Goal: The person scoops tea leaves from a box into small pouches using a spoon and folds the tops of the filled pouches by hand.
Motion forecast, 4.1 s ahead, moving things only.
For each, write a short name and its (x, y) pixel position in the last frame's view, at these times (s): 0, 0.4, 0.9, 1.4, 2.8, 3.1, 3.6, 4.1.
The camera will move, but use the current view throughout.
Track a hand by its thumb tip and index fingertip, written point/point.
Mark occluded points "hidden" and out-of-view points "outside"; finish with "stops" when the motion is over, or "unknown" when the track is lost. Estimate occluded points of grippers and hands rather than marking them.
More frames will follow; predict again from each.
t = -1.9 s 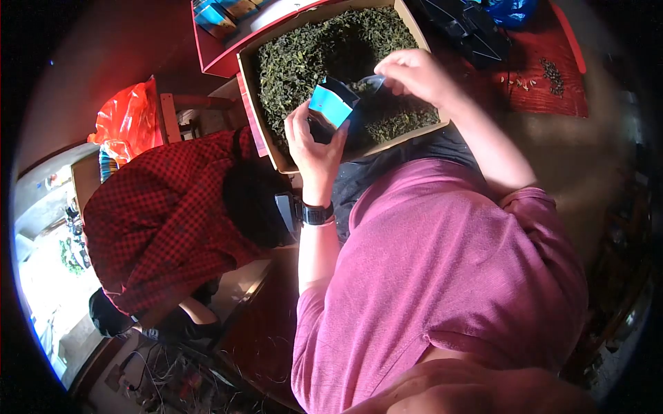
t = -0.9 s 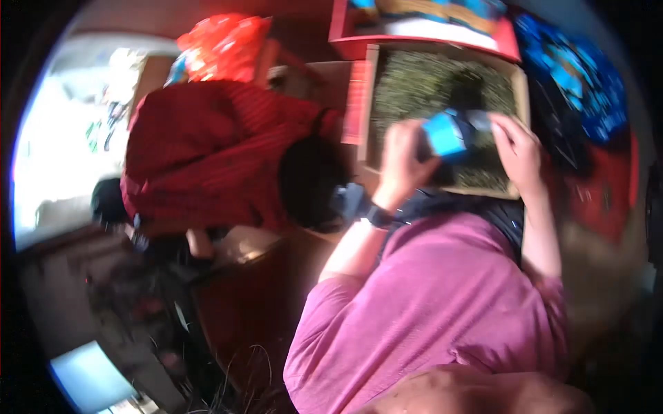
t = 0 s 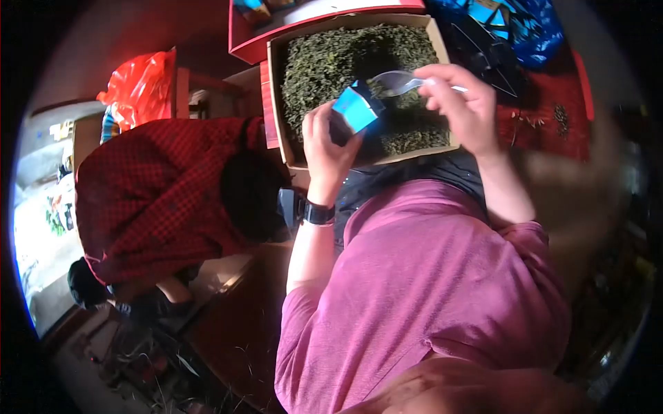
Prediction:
clear plastic spoon: (402, 82) (404, 73) (413, 98) (412, 74) (369, 92) (395, 79) (385, 61) (385, 61)
blue and gold tea pouch: (355, 111) (359, 108) (355, 112) (355, 111) (350, 116) (351, 113) (362, 113) (381, 102)
left hand: (359, 133)/(334, 102) (358, 132)/(335, 105) (358, 135)/(330, 105) (360, 132)/(334, 104) (361, 134)/(334, 103) (361, 134)/(333, 103) (367, 134)/(340, 103) (378, 135)/(344, 98)
right hand: (429, 83)/(416, 73) (416, 86)/(407, 74) (408, 92)/(400, 92) (439, 72)/(424, 66) (404, 108)/(398, 93) (418, 90)/(414, 73) (380, 122)/(385, 106) (394, 107)/(397, 101)

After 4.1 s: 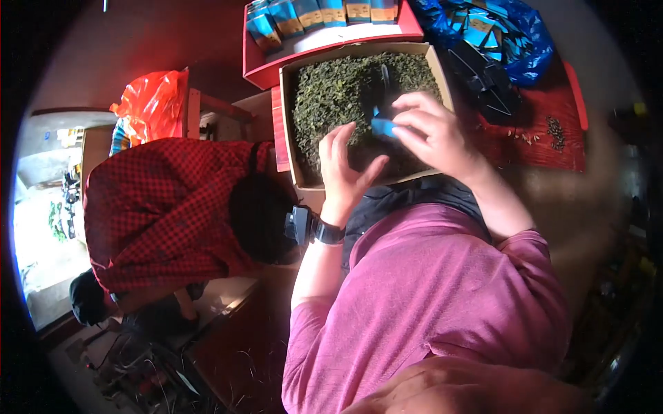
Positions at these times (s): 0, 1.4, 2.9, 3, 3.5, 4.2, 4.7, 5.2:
blue and gold tea pouch: (385, 126) (366, 132) (369, 131) (367, 128) (385, 130) outside (265, 35) (270, 32)
left hand: (383, 158)/(352, 123) (372, 144)/(354, 127) (369, 143)/(349, 124) (368, 141)/(349, 124) (386, 140)/(371, 118) (331, 146)/(322, 133) unknown
right hand: (397, 130)/(400, 124) (395, 387)/(324, 370) (454, 211)/(433, 196) (417, 144)/(408, 124) (408, 121)/(408, 115) outside (265, 30)/(259, 20) (336, 109)/(300, 91)

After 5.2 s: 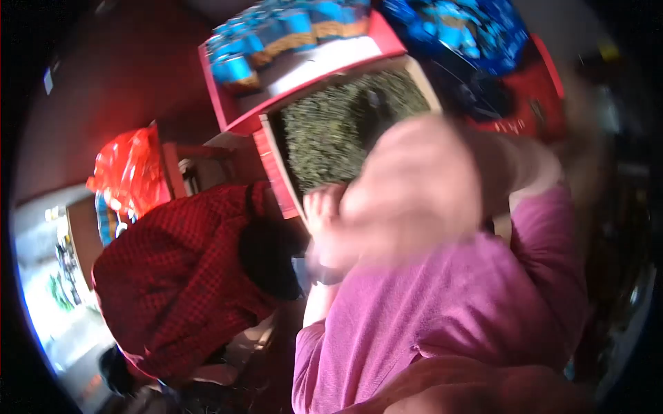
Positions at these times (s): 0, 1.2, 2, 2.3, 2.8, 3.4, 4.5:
blue and gold tea pouch: hidden hidden (489, 17) (393, 137) (389, 159) (397, 174) (400, 175)
left hand: (342, 197)/(340, 190) (351, 182)/(344, 171) (353, 185)/(343, 175) (397, 184)/(355, 155) (399, 183)/(364, 155) (413, 192)/(380, 158) (403, 190)/(389, 156)
right hand: (375, 203)/(343, 201) (480, 38)/(474, 24) (480, 18)/(477, 14) (392, 143)/(384, 135) (407, 166)/(399, 121) (413, 178)/(412, 158) (421, 176)/(420, 169)

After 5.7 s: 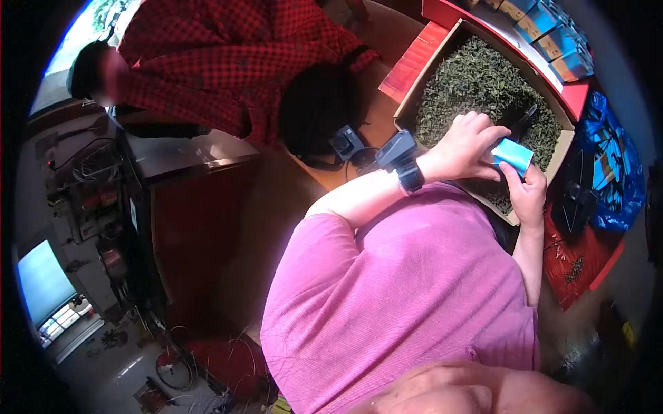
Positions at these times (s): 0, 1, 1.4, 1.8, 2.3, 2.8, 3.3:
clear plastic spoon: (525, 118) (526, 126) (526, 129) (538, 132) (519, 149) (557, 161) (554, 157)
blue and gold tea pouch: (510, 156) (492, 131) (479, 130) (478, 130) (485, 134) stops
left hand: (499, 180)/(507, 133) (487, 152)/(487, 111) (480, 149)/(480, 105) (480, 150)/(480, 107) (484, 153)/(484, 111) stops
right hand: (501, 166)/(501, 156) (544, 136)/(549, 127) (523, 122)/(536, 126) (537, 127)/(539, 129) (527, 143)/(522, 145) (558, 163)/(554, 154) (550, 158)/(551, 153)

